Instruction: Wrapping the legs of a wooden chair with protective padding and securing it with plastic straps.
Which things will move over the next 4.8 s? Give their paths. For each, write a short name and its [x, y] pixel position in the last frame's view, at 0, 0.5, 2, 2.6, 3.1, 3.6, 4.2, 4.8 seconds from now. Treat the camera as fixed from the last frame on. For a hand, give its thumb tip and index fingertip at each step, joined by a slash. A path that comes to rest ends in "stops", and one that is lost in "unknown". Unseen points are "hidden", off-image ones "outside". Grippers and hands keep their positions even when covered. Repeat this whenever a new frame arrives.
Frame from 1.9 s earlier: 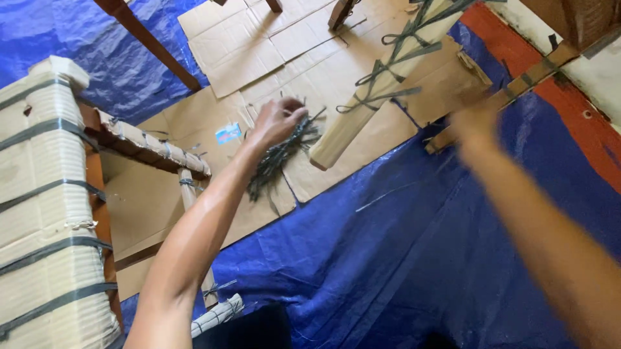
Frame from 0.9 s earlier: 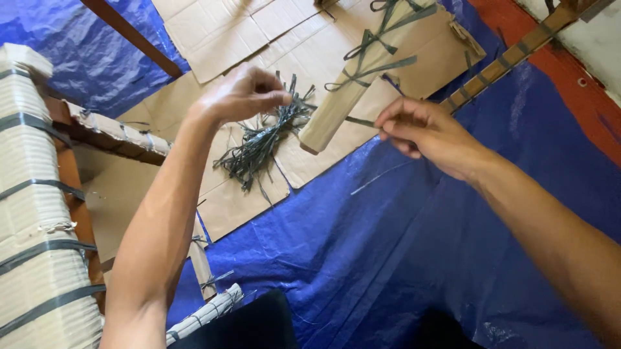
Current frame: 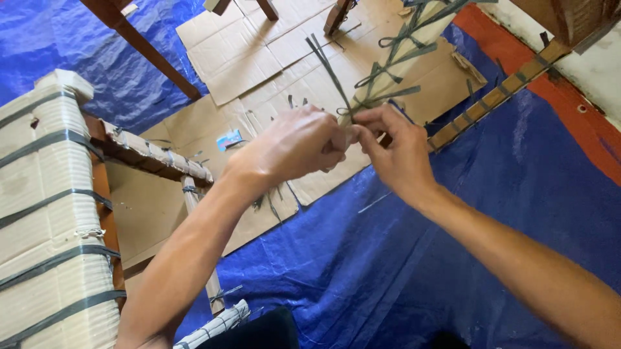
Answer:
dark plastic strap: [343, 109] [337, 133] [337, 126] [333, 118] [345, 113] [344, 111] [335, 111] [340, 114]
left hand: [335, 153]/[325, 158] [333, 116]/[339, 115] [299, 84]/[301, 90] [328, 132]/[325, 134] [344, 121]/[339, 106] [335, 124]/[336, 117] [334, 126]/[331, 118] [331, 125]/[316, 108]
right hand: [357, 131]/[356, 119] [346, 139]/[346, 134] [359, 149]/[362, 145] [341, 124]/[348, 121] [350, 118]/[346, 117] [345, 115]/[358, 108] [344, 131]/[342, 115] [349, 126]/[353, 130]

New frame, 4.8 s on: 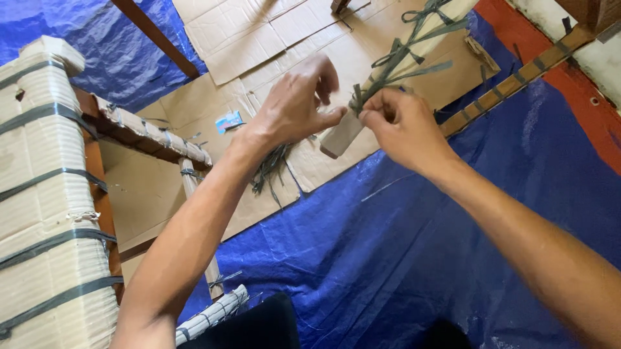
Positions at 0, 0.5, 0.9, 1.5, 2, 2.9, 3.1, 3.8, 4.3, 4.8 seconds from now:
bundle of dark plastic straps: [274, 160] [274, 160] [274, 160] [281, 131] [292, 152] [322, 159] [323, 159] [270, 144] stops
dark plastic strap: hidden hidden hidden hidden hidden [379, 139] [367, 134] [416, 93] [365, 136] [321, 111]
left hand: [344, 111]/[329, 93] [348, 122]/[344, 114] [328, 107]/[324, 105] [306, 153]/[304, 141] [305, 160]/[300, 148] [317, 173]/[331, 158] [318, 174]/[331, 158] [281, 142]/[274, 120] [344, 108]/[349, 103] [324, 90]/[329, 93]
right hand: [363, 114]/[366, 118] [356, 108]/[367, 114] [371, 106]/[383, 110] [420, 120]/[415, 129] [365, 163]/[365, 163] [385, 140]/[391, 131] [373, 139]/[373, 124] [459, 77]/[458, 83] [361, 110]/[368, 95] [355, 125]/[353, 116]

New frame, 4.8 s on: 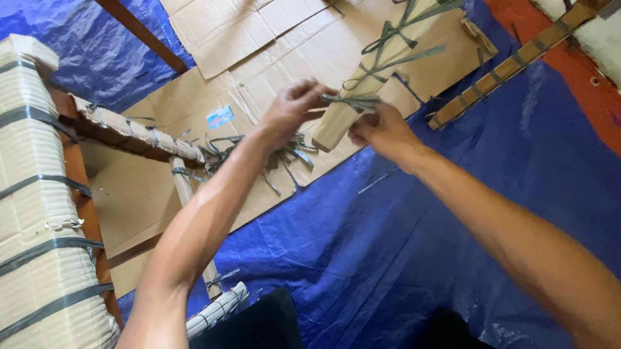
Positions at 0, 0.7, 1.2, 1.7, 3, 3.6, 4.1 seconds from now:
dark plastic strap: [318, 111] [349, 130] [338, 136] [354, 134] [331, 126] [336, 130] [330, 121]
left hand: [320, 88]/[326, 91] [316, 122]/[314, 121] [325, 139]/[327, 132] [341, 144]/[347, 140] [319, 126]/[323, 126] [299, 91]/[300, 94] [319, 136]/[321, 134]
right hand: [354, 124]/[351, 115] [376, 156]/[350, 143] [354, 144]/[346, 135] [342, 138]/[335, 122] [339, 143]/[346, 138] [357, 152]/[360, 150] [335, 123]/[342, 117]

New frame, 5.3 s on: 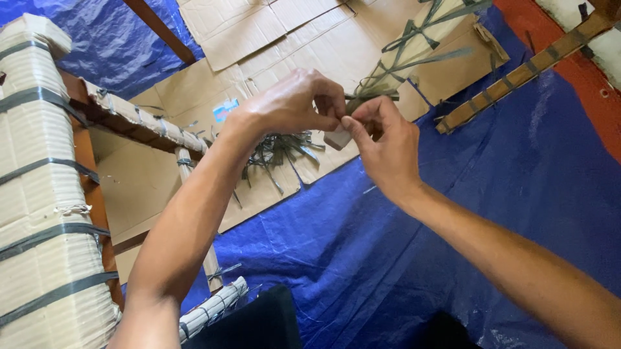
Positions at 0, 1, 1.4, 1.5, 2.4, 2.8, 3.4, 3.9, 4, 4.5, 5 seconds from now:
left hand: [337, 124]/[336, 117] [330, 125]/[330, 115] [328, 126]/[328, 117] [329, 127]/[329, 117] [334, 134]/[331, 121] [326, 130]/[325, 124] [324, 125]/[327, 122] [326, 128]/[329, 126] [327, 128]/[329, 125] [325, 129]/[327, 125] [321, 128]/[311, 125]
right hand: [345, 119]/[358, 116] [343, 128]/[344, 114] [345, 130]/[344, 118] [342, 133]/[342, 120] [346, 125]/[343, 132] [351, 123]/[350, 105] [350, 127]/[344, 104] [348, 129]/[342, 110] [349, 126]/[345, 113] [349, 128]/[346, 116] [370, 130]/[376, 126]

